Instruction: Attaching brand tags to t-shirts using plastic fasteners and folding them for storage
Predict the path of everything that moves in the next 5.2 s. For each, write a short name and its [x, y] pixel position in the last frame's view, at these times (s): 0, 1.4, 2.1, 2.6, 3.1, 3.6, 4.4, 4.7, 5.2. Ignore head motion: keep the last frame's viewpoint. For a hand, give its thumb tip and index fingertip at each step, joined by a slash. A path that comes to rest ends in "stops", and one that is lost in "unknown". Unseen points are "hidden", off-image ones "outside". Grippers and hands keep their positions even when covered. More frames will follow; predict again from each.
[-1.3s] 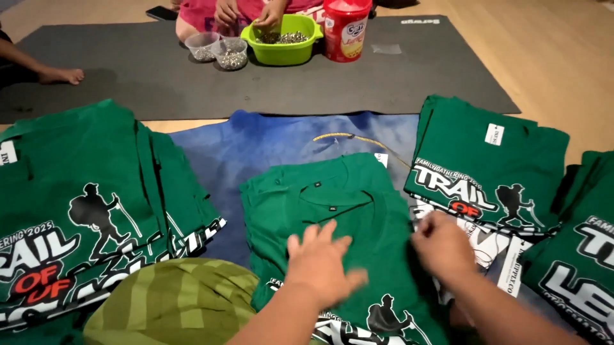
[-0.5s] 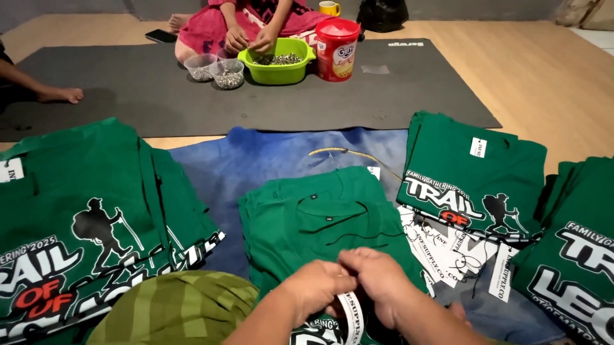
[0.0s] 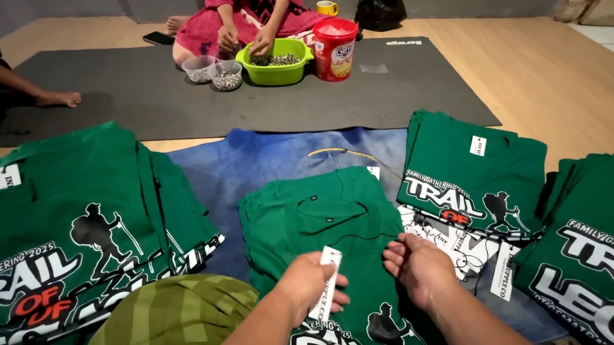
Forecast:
folded green printed t-shirt: [341, 273] [341, 273] [341, 273] [341, 273] [341, 273] [341, 249] [343, 244] stops
white brand tag with black string: [325, 284] [326, 269] [336, 292] [351, 283] [419, 202] [409, 202] stops
left hand: [329, 270]/[336, 262] [324, 264]/[331, 256] [334, 268]/[339, 270] [328, 263]/[335, 265] [331, 238]/[344, 223] [337, 220]/[335, 212] [330, 210]/[330, 205] [327, 204]/[331, 201] [328, 201]/[334, 202]
right hand: [409, 234]/[401, 238] [389, 216]/[377, 217] [349, 273]/[353, 272] [373, 263]/[369, 263] [357, 225]/[359, 226] [348, 219]/[346, 222] [347, 222]/[344, 224] stops

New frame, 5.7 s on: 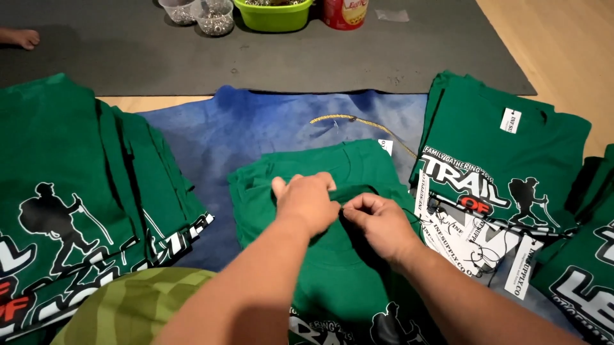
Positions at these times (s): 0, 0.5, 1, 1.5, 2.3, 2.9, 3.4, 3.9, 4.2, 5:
left hand: [331, 202]/[328, 196] [338, 211]/[332, 190] [329, 191]/[314, 173] [338, 204]/[319, 177] [331, 203]/[315, 179] [330, 205]/[327, 200] [326, 206]/[325, 205] stops
right hand: [345, 214]/[342, 214] [345, 213]/[341, 212] [342, 207]/[338, 208] [340, 212]/[335, 208] [338, 211]/[333, 206] [335, 203]/[336, 205] [332, 212]/[332, 208] [335, 207]/[335, 208] [337, 205]/[339, 209] [335, 211]/[333, 211]

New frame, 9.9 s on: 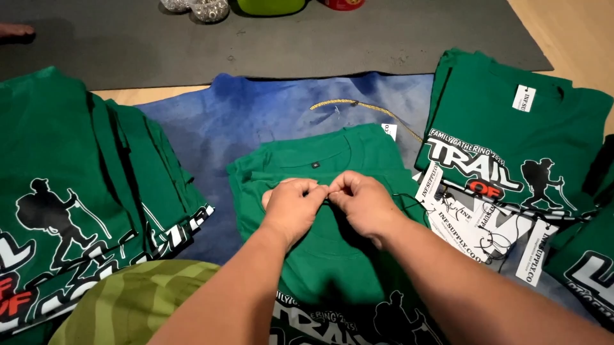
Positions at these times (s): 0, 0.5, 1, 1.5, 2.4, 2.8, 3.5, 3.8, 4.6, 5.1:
folded green printed t-shirt: [339, 257] [338, 257] [338, 256] [339, 257] [337, 256] [338, 255] [336, 260] [330, 271] [337, 282] [325, 280]
white brand tag with black string: [429, 184] [428, 185] [430, 183] [430, 185] [430, 183] [429, 181] [432, 196] [426, 214] [411, 262] [357, 254]
left hand: [326, 190]/[323, 198] [325, 193]/[323, 197] [326, 191]/[324, 196] [325, 189]/[324, 193] [321, 191]/[321, 194] [323, 189]/[324, 193] [307, 175]/[319, 173] [280, 186]/[291, 197] [291, 245]/[306, 227] [250, 232]/[252, 230]
right hand: [333, 202]/[331, 200] [329, 201]/[330, 197] [336, 200]/[334, 203] [335, 202]/[333, 205] [333, 198]/[331, 202] [333, 200]/[331, 202] [343, 201]/[345, 200] [375, 208]/[377, 177] [406, 235]/[402, 220] [389, 230]/[393, 213]

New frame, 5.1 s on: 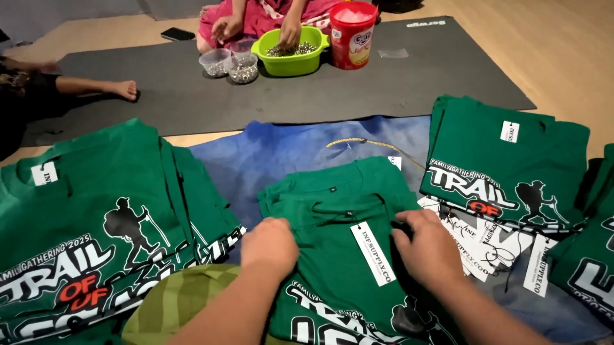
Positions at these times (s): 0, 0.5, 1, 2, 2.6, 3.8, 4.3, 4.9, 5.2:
folded green printed t-shirt: [345, 278] [349, 273] [348, 273] [348, 273] [353, 273] [357, 265] stops
white brand tag with black string: [373, 254] [373, 254] [362, 252] [347, 246] [354, 226] stops
left hand: [281, 239]/[282, 240] [350, 267]/[353, 268] [318, 257]/[315, 262] [334, 269]/[345, 264] [333, 261]/[335, 263] [323, 204]/[327, 192] [309, 197]/[315, 199] [288, 213]/[294, 201] [300, 219]/[299, 211]
right hand: [397, 235]/[400, 221] [402, 240]/[394, 224] [368, 249]/[371, 254] [355, 242]/[351, 240] [367, 221]/[361, 216] [380, 205]/[373, 188] [384, 196]/[389, 186] [437, 220]/[426, 189] [405, 221]/[399, 188]

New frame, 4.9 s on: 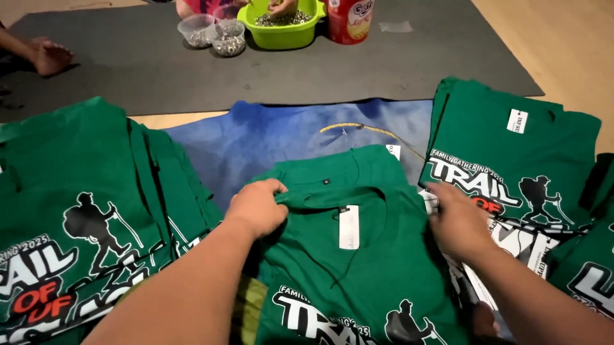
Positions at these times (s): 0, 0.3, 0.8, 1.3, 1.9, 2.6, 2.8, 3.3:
folded green printed t-shirt: [351, 273] [351, 272] [351, 277] [376, 267] [489, 215] [514, 155] [507, 154] [508, 150]
white brand tag with black string: [349, 227] [350, 226] [345, 233] [375, 215] [503, 148] [536, 105] [521, 107] [525, 104]
left hand: [275, 211]/[283, 196] [288, 219]/[287, 209] [289, 243]/[293, 232] [313, 235]/[337, 208] [444, 167]/[458, 155] [446, 152]/[438, 149] [441, 154]/[437, 147] [443, 187]/[429, 154]
right hand: [439, 219]/[429, 184] [404, 219]/[399, 183] [418, 229]/[408, 229] [443, 253]/[421, 239] [553, 183]/[542, 174] [546, 173]/[566, 180] [576, 162]/[591, 164] [543, 178]/[576, 183]

